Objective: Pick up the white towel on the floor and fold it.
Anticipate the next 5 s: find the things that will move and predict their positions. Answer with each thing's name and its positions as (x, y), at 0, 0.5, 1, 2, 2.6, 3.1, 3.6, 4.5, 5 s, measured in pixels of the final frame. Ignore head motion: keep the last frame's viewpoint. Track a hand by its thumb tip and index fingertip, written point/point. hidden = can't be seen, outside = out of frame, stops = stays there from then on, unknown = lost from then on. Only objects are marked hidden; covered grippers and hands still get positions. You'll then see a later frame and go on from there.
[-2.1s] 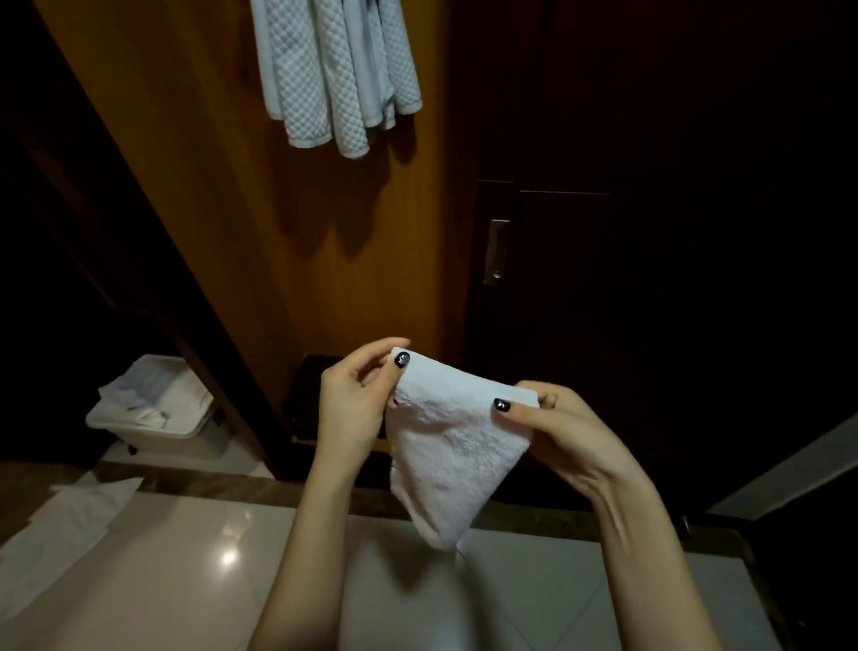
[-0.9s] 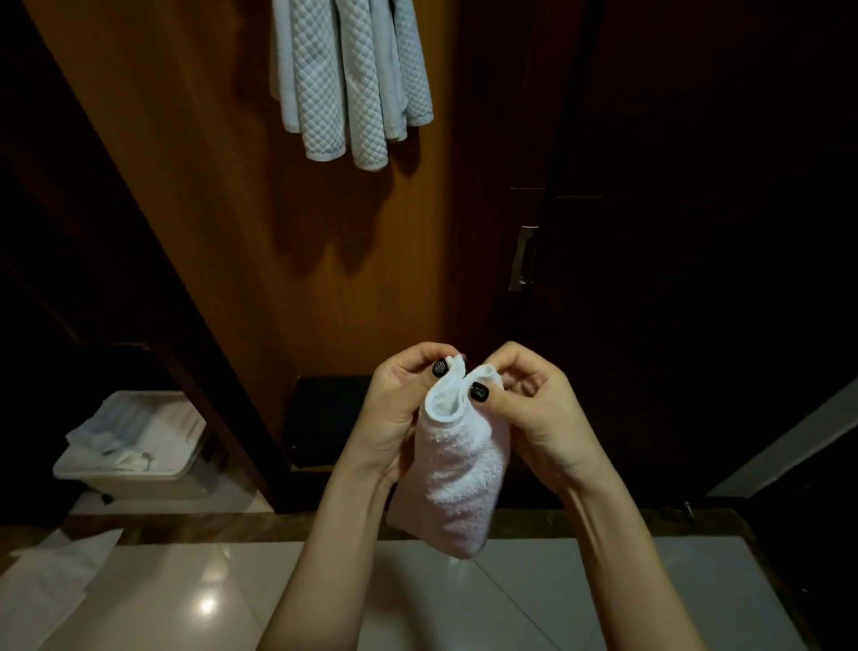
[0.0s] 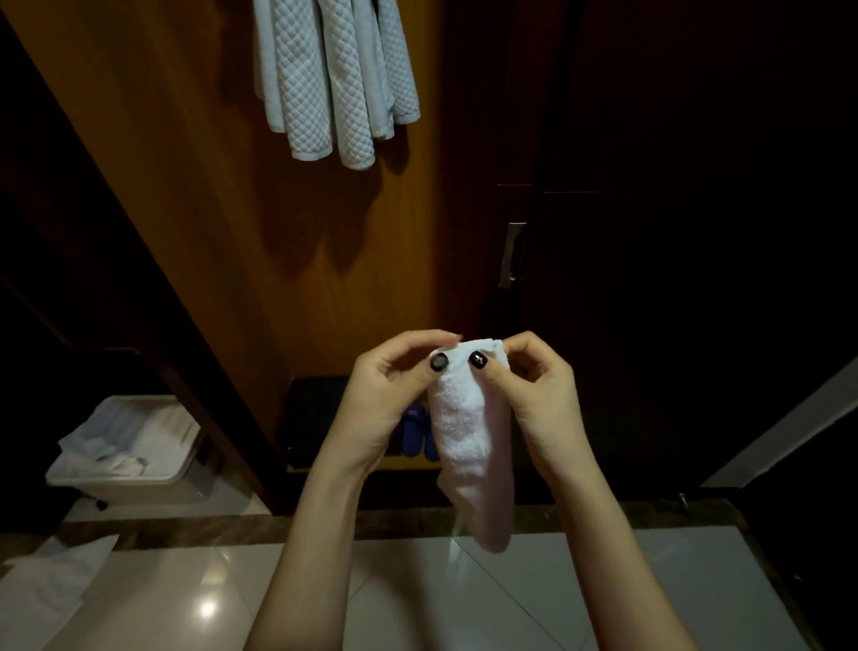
small white towel: (473, 440) (463, 438) (485, 408) (471, 336) (467, 324) (457, 318) (475, 307) (554, 281) (523, 279)
left hand: (451, 349)/(458, 339) (465, 354)/(464, 326) (479, 329)/(454, 254) (461, 155)/(461, 119) (467, 147)/(454, 121) (414, 158)/(398, 136) (440, 166)/(440, 159) (447, 182)/(452, 175) (449, 174)/(456, 176)
right hand: (472, 356)/(480, 362) (493, 356)/(493, 355) (495, 304)/(497, 319) (504, 313)/(500, 294) (505, 304)/(488, 358) (498, 349)/(492, 398) (518, 384)/(523, 411) (662, 309)/(670, 329) (621, 341)/(598, 342)

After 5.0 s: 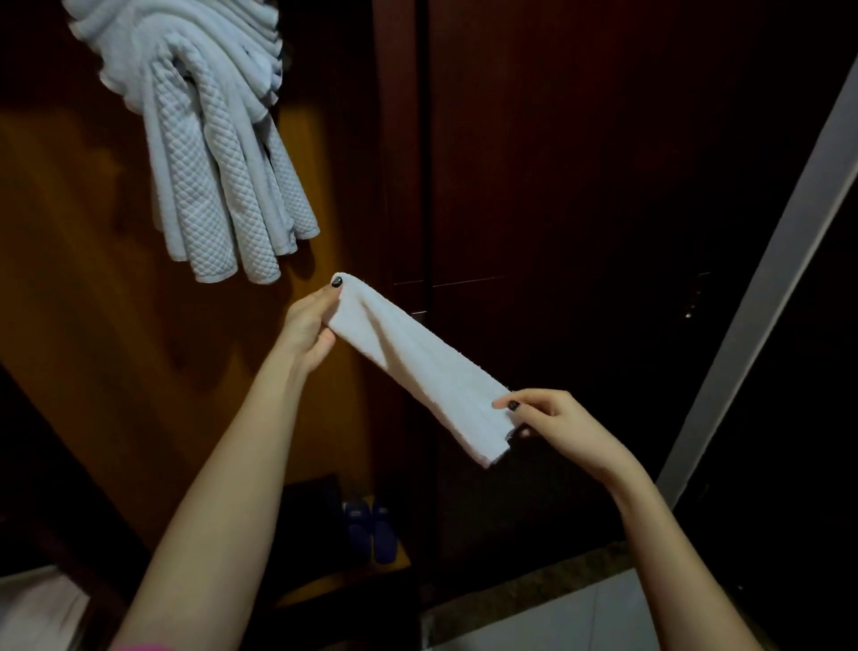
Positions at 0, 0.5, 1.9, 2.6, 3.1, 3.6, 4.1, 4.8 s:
small white towel: (422, 365) (401, 370) (231, 133) outside outside outside outside outside
left hand: (346, 286)/(352, 287) (349, 267)/(350, 265) (130, 143)/(119, 117) outside outside (110, 51)/(117, 48) outside outside
right hand: (511, 404)/(492, 409) (443, 440)/(465, 455) (357, 133)/(333, 125) outside outside (251, 56)/(244, 50) (210, 8)/(209, 32) (177, 53)/outside

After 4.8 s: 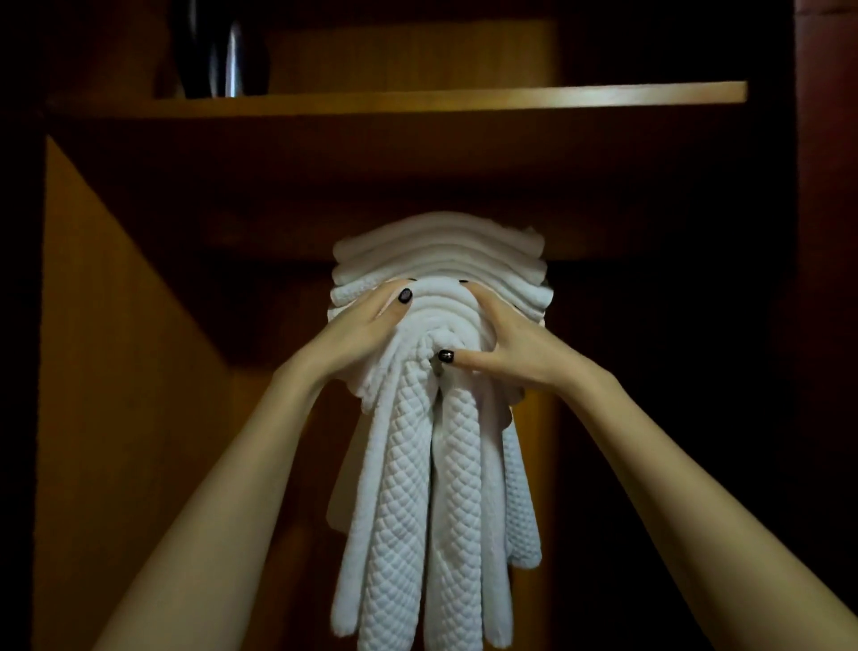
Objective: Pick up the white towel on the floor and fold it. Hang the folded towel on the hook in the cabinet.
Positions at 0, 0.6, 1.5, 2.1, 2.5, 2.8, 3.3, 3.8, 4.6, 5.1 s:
small white towel: (438, 287) (448, 294) (627, 376) hidden hidden hidden hidden hidden hidden hidden
left hand: (411, 289)/(419, 282) (423, 297)/(421, 280) outside unknown
right hand: (441, 352)/(458, 282) (438, 350)/(461, 295) outside unknown

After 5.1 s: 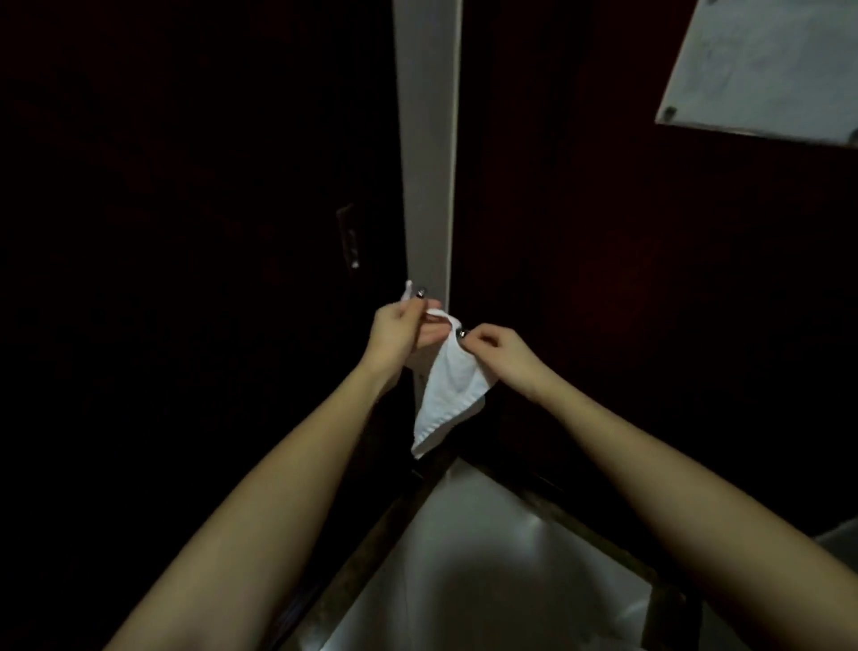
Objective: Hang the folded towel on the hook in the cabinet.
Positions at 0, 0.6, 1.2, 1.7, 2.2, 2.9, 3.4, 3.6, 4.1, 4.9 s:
small white towel: (449, 380) outside hidden hidden hidden hidden hidden hidden hidden hidden
left hand: (423, 301)/(442, 312) (132, 523)/(142, 515) unknown
right hand: (460, 342)/(463, 354) (240, 454)/(234, 474) outside unknown

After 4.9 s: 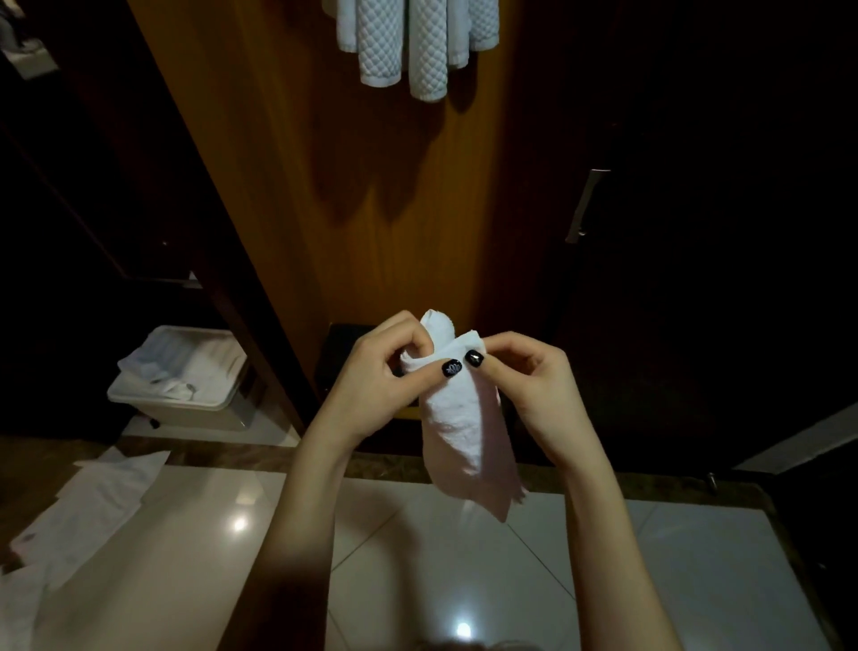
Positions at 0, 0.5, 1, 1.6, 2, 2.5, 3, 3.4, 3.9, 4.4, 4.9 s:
small white towel: (464, 419) (443, 425) (459, 410) (473, 361) (467, 233) (462, 212) (479, 217) (449, 207) (445, 212) stops
left hand: (456, 359)/(428, 370) (446, 345)/(414, 362) (444, 339)/(445, 310) (468, 270)/(489, 244) (437, 102)/(459, 91) (413, 72)/(430, 55) (410, 106)/(402, 60) (401, 88)/(386, 45) (394, 89)/(377, 45) (407, 74)/(394, 25) (429, 35)/outside
right hand: (469, 355)/(458, 351) (454, 346)/(454, 348) (475, 327)/(478, 336) (521, 240)/(512, 266) (476, 291)/(510, 261) (492, 328)/(508, 331) (581, 300)/(580, 318) (526, 329)/(536, 340) (519, 325)/(527, 294) (506, 321)/(486, 330) (489, 341)/(475, 349)

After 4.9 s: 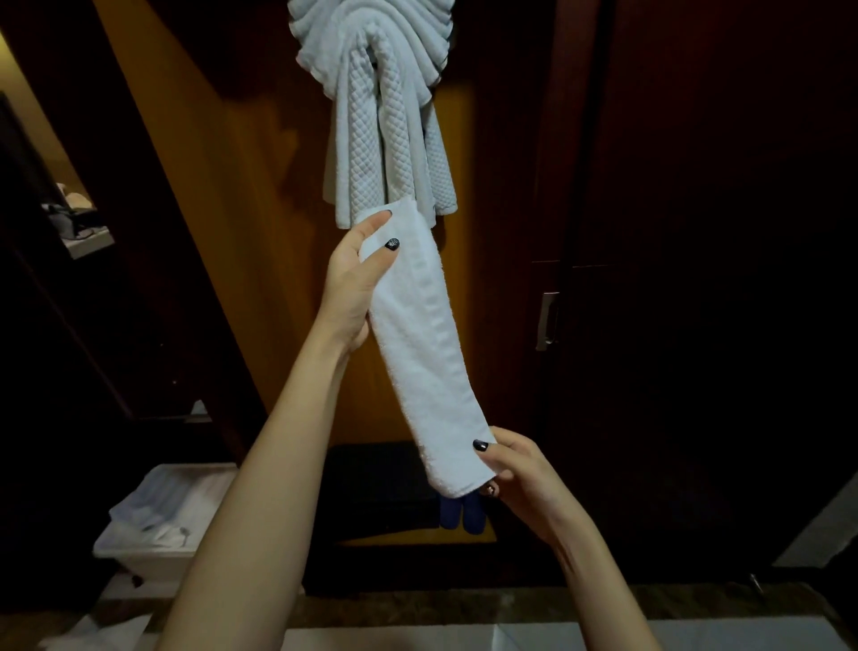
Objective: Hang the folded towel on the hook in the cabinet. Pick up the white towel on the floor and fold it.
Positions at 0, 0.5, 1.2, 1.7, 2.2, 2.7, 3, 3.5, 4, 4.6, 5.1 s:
small white towel: (424, 352) (441, 350) (416, 283) (379, 90) outside outside outside outside outside hidden hidden
left hand: (400, 242)/(390, 216) (369, 284)/(358, 255) (325, 253)/(335, 241) (291, 96)/(287, 70) outside (296, 4)/outside (308, 30)/(312, 28) outside (367, 34)/outside (746, 277)/(767, 239) outside
right hand: (468, 446)/(460, 455) (526, 397)/(537, 408) (519, 301)/(505, 285) (473, 82)/(470, 61) outside outside (430, 37)/(426, 30) outside (419, 36)/(425, 10) (832, 331)/outside outside

